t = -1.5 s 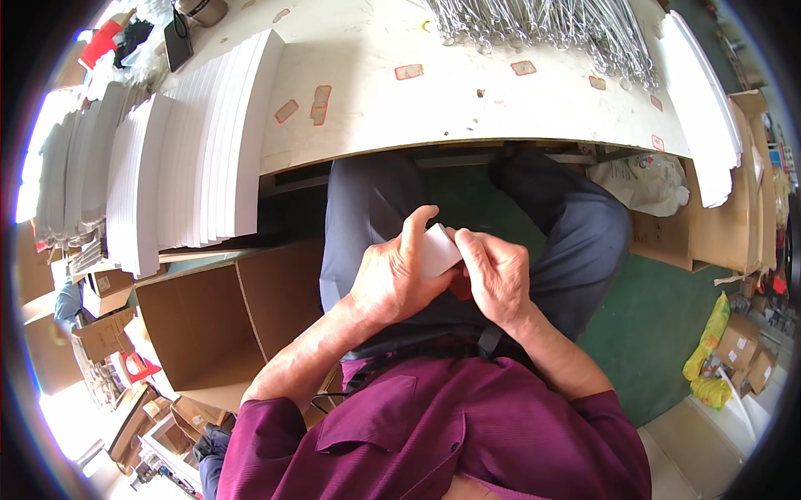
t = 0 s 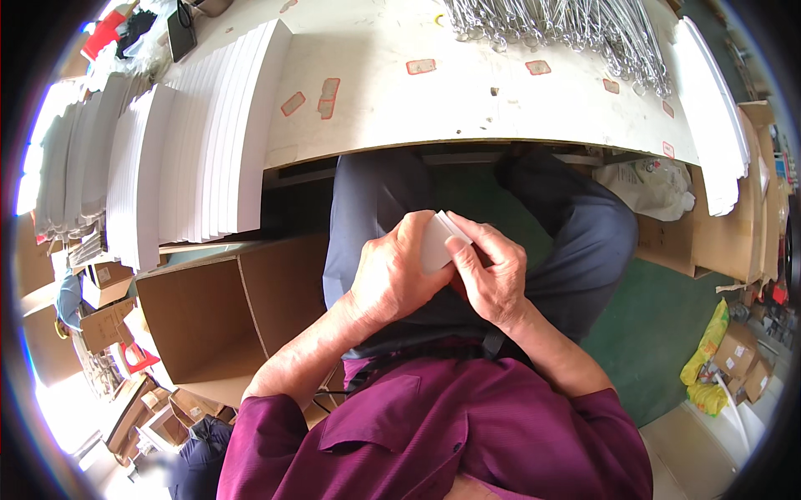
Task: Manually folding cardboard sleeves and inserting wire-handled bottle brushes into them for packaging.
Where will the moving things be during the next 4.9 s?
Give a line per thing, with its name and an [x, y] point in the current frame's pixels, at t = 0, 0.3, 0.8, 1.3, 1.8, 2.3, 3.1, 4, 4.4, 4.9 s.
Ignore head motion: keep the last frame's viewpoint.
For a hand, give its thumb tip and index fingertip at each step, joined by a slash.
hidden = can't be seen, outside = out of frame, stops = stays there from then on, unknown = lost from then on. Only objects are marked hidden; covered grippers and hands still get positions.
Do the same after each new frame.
long white cardboard sleeve: [428, 254] [427, 245] [397, 263] [146, 166] stops
long white cardboard sleeve: hidden hidden hidden hidden hidden [696, 116] [683, 111] [693, 114] [702, 116] [482, 88]
left hand: [449, 261]/[429, 215] [443, 254]/[424, 212] [413, 268]/[403, 248] [158, 156]/[148, 152] [371, 125]/[362, 92] [408, 95]/[405, 70] [398, 94]/[396, 72] [403, 86]/[401, 73] [403, 86]/[400, 72] [461, 140]/[472, 123]
right hand: [448, 239]/[451, 216] [434, 247]/[439, 210] [487, 193]/[482, 164] [508, 113]/[506, 107] [515, 117]/[516, 114] [702, 178]/[721, 167] [682, 178]/[705, 169] [699, 183]/[703, 186] [701, 184]/[709, 184] [582, 146]/[579, 109]

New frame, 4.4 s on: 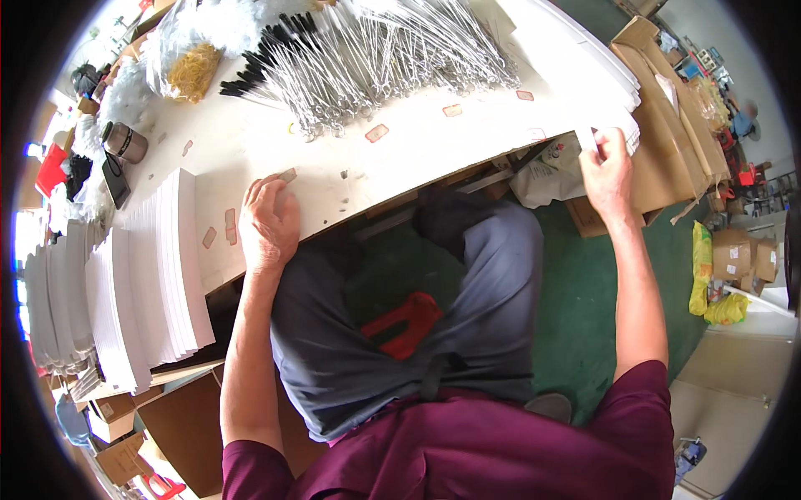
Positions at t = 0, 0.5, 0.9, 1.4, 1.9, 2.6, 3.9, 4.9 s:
long white cardboard sleeve: [559, 82] [346, 172] [305, 220] [306, 209] [306, 211] [314, 213] [326, 193] [344, 201]
left hand: [287, 196]/[282, 184] [333, 228]/[331, 213] [382, 218]/[365, 171] [362, 213]/[353, 163] [365, 208]/[365, 158] [371, 216]/[370, 175] [336, 211]/[319, 169] [307, 255]/[265, 202]
right hand: [589, 146]/[597, 140] [448, 181]/[428, 152] [409, 196]/[407, 195] [422, 194]/[422, 168] [413, 187]/[418, 169] [422, 179]/[413, 192] [396, 186]/[380, 148] [415, 193]/[412, 136]

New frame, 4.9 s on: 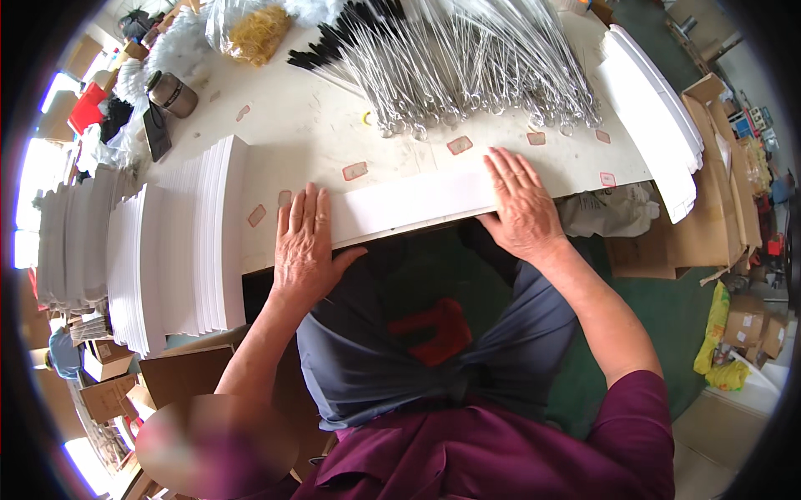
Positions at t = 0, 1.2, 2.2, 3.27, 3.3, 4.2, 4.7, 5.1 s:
long white cardboard sleeve: [407, 204] [381, 310] [374, 349] [369, 330] [369, 330] [396, 299] [350, 216] [364, 201]
left hand: [358, 251]/[325, 190] [421, 305]/[402, 260] [430, 306]/[415, 272] [427, 315]/[411, 277] [428, 315]/[411, 277] [419, 302]/[402, 264] [384, 232]/[380, 185] [392, 224]/[394, 178]
right hand: [479, 211]/[489, 154] [440, 275]/[444, 253] [430, 287]/[427, 275] [440, 269]/[445, 280] [440, 268]/[445, 281] [419, 286]/[420, 254] [473, 208]/[479, 177] [470, 201]/[479, 166]

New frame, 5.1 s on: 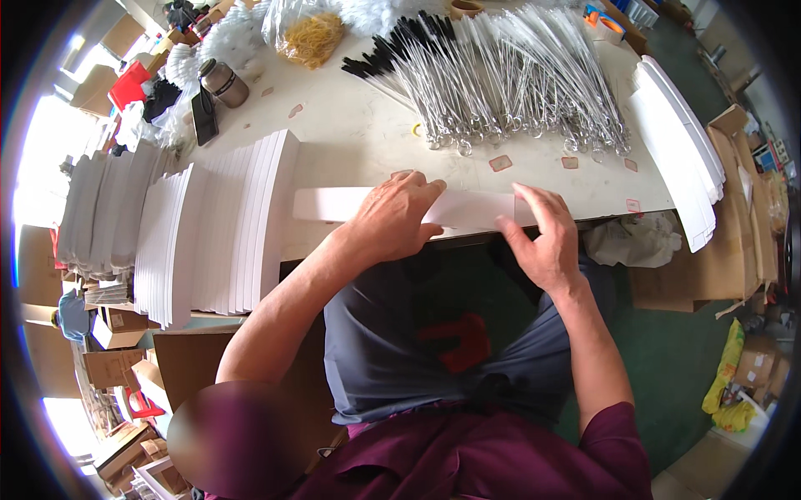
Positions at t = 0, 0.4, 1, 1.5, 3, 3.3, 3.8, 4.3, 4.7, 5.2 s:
bunch of black-bristled wire brushes: hidden hidden [417, 100] [411, 73] [551, 157] [565, 164] [572, 152] [577, 151] [577, 150] [579, 141]
left hand: [431, 231]/[437, 188] [428, 156]/[417, 144] [439, 136]/[428, 135] [430, 96]/[421, 99] [494, 251]/[494, 248] [518, 274]/[518, 271] [499, 129]/[492, 124] [503, 128]/[491, 120] [501, 116]/[492, 116] [504, 109]/[495, 107]
right hand: [507, 215]/[518, 183] [503, 200]/[513, 181] [519, 184]/[519, 187] [455, 140]/[445, 122] [568, 146]/[535, 133] [568, 153]/[549, 143] [572, 153]/[555, 159] [575, 157]/[557, 161] [575, 157]/[557, 162] [581, 139]/[561, 143]

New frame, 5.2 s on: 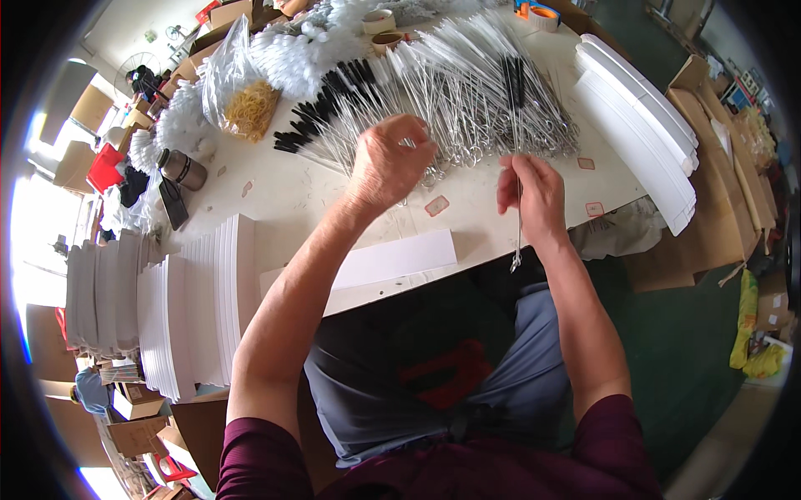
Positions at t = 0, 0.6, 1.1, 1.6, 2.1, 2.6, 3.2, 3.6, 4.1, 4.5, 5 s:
long white cardboard sleeve: [365, 264] [365, 264] [365, 264] [365, 264] [365, 264] [365, 264] [357, 266] [359, 255] [269, 228] [272, 243] [280, 259]
bunch of black-bristled wire brushes: [517, 156] [471, 126] [472, 128] [421, 149] [442, 270] [446, 278] [484, 276] [536, 252] [428, 332] [423, 329] [422, 321]
bunch of white-bristled wire brushes: [411, 112] [400, 123] [347, 101] [345, 187] [430, 286] [438, 287] [480, 281] [533, 256] [429, 336] [433, 334] [436, 328]
left hand: [429, 147]/[420, 146] [420, 158]/[412, 158] [261, 83]/[277, 92] [201, 124]/[224, 135] [342, 212]/[337, 217] [364, 243]/[352, 243] [371, 297]/[350, 243] [356, 286]/[338, 266] [254, 202]/[283, 190] [249, 218]/[284, 202] [258, 235]/[294, 222]
right hand: [518, 154]/[499, 164] [460, 115]/[453, 127] [463, 115]/[454, 126] [431, 142]/[423, 169] [453, 281]/[447, 300] [463, 300]/[457, 300] [498, 299]/[494, 302] [547, 280]/[531, 274] [468, 357]/[451, 349] [467, 354]/[455, 348] [472, 343]/[469, 332]

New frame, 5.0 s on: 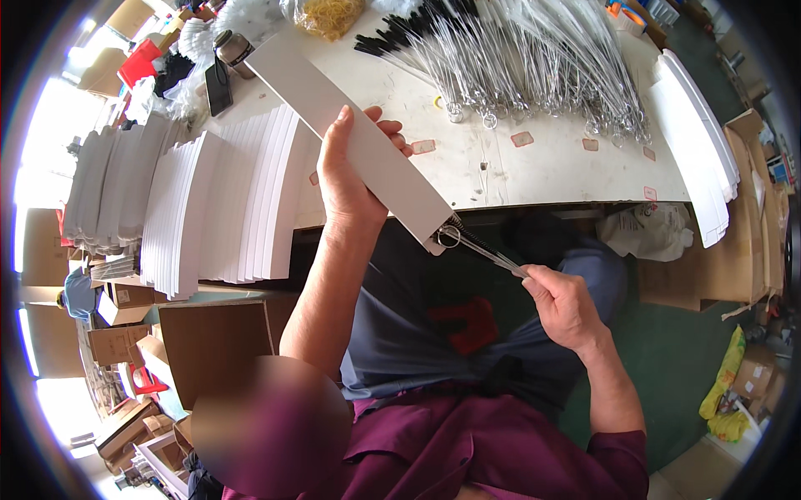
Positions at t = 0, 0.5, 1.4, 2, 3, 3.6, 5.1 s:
long white cardboard sleeve: [357, 142] [357, 150] [404, 241] [392, 300] [409, 302] [419, 293] [440, 299]
bunch of white-bristled wire brushes: [494, 257] [497, 262] [559, 276] [522, 269] [490, 274] [470, 260] hidden
left hand: [347, 107]/[381, 111] [341, 121]/[377, 122] [458, 316]/[456, 293] [440, 301]/[443, 270] [453, 302]/[447, 267] [450, 302]/[438, 258] [464, 306]/[457, 265]
right hand: [527, 281]/[524, 270] [528, 284]/[527, 270] [498, 281]/[514, 247] [497, 275]/[519, 229] [494, 255]/[489, 247] [466, 280]/[476, 244] [475, 288]/[472, 272]

